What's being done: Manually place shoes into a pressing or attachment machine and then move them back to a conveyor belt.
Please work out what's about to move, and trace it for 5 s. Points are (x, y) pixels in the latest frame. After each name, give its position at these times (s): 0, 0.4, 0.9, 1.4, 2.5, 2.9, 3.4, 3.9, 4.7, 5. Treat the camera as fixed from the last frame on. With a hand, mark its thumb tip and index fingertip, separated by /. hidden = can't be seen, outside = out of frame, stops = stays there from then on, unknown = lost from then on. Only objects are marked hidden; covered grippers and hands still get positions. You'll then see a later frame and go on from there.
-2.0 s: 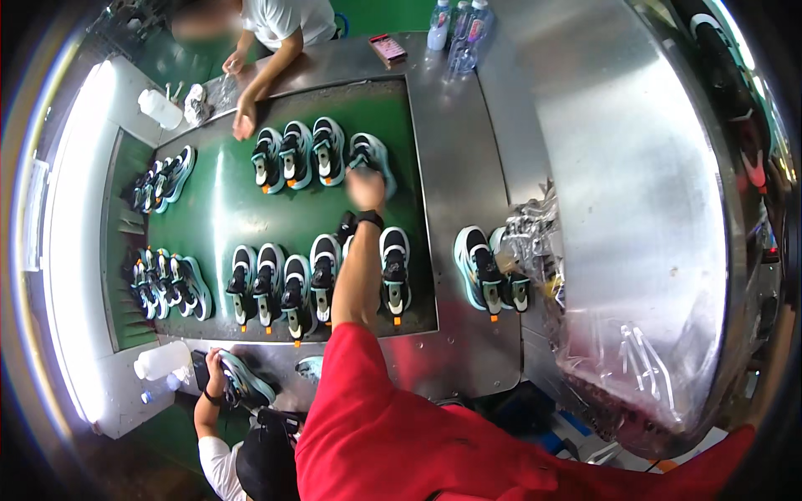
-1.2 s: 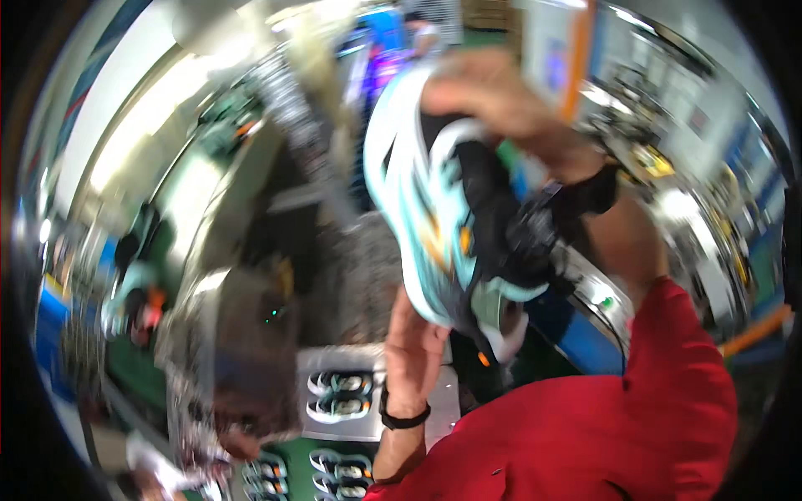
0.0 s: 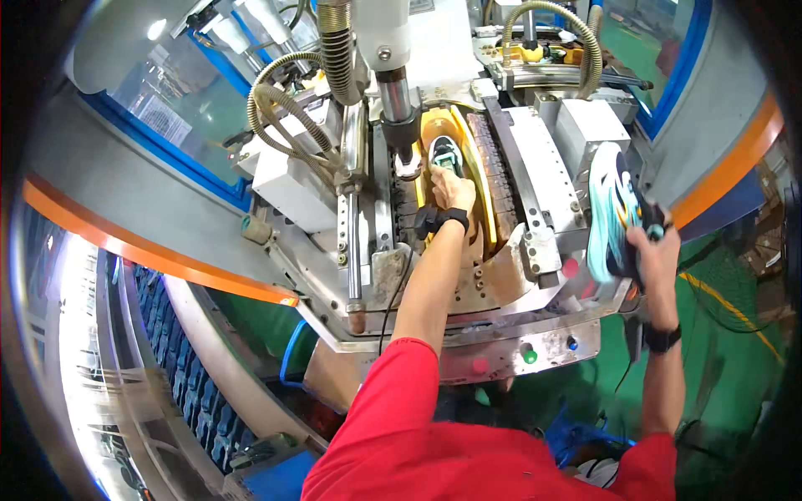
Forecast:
black and turquoise sneaker: (619, 215) (456, 168) (431, 183) (431, 183) hidden hidden hidden hidden hidden hidden
black and turquoise sneaker: (445, 159) (422, 285) (358, 443) outside outside outside stops
black and turquoise sneaker: hidden hidden hidden hidden hidden hidden outside (631, 245) (523, 142) (467, 157)
black and turquoise sneaker: hidden hidden hidden hidden hidden hidden hidden (586, 148) (480, 197) (372, 325)
left hand: (456, 177)/(436, 171) (398, 325)/(394, 305) (361, 472)/(356, 465) outside outside outside (324, 499)/(317, 466) (544, 231)/(511, 213) (463, 221)/(465, 213) (373, 385)/(354, 361)
right hand: (630, 225)/(643, 201) (455, 146)/(471, 138) (414, 275)/(404, 263) (390, 343)/(379, 340) unknown

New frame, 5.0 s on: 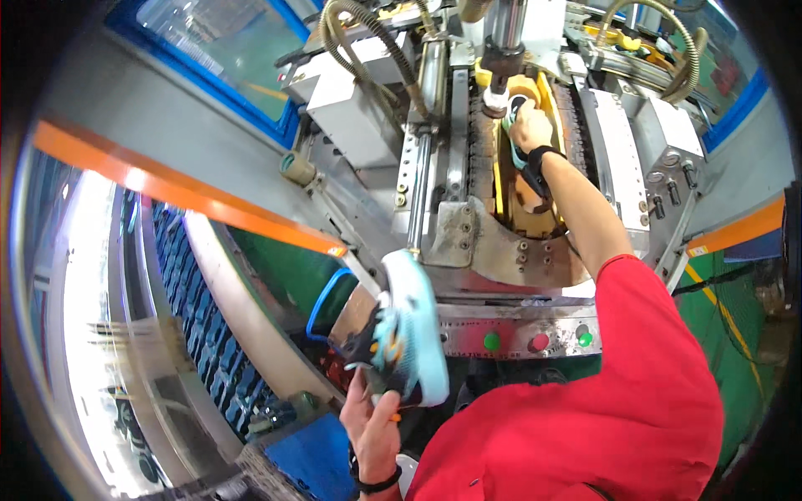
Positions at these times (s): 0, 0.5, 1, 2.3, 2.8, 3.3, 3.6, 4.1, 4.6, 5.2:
black and turquoise sneaker: (520, 132) (529, 164) (529, 164) hidden hidden hidden hidden hidden hidden hidden
black and turquoise sneaker: (401, 332) (430, 418) (416, 492) outside stops
black and turquoise sneaker: hidden hidden hidden outside outside (706, 252) (728, 206) (676, 123) (573, 119) (600, 118)
black and turquoise sneaker: hidden hidden hidden hidden hidden (718, 170) (632, 120) (607, 137) (520, 307) (529, 361)
left hand: (392, 391)/(373, 358) (436, 446)/(428, 432) outside outside outside (690, 292)/(669, 259) (633, 140)/(615, 131) (589, 143)/(587, 143) (490, 374)/(462, 349) (494, 407)/(484, 392)
right hand: (517, 120)/(531, 107) (476, 319)/(470, 316) (303, 374)/(295, 369) outside outside (698, 272)/(706, 228) (733, 220)/(733, 199) (685, 124)/(693, 115) (570, 110)/(584, 99) (531, 303)/(528, 296)

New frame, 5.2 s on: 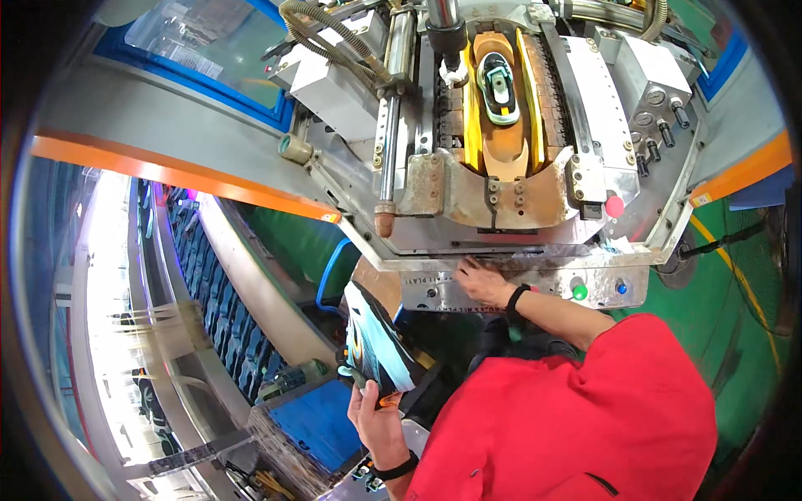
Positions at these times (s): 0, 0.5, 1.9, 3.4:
black and turquoise sneaker: (376, 346) (378, 347) (406, 481) outside
left hand: (367, 383)/(367, 368) (375, 376)/(373, 364) (416, 477)/(417, 482) (379, 485)/(382, 480)
right hand: (464, 285)/(460, 278) outside (499, 370)/(497, 363) (360, 470)/(345, 465)

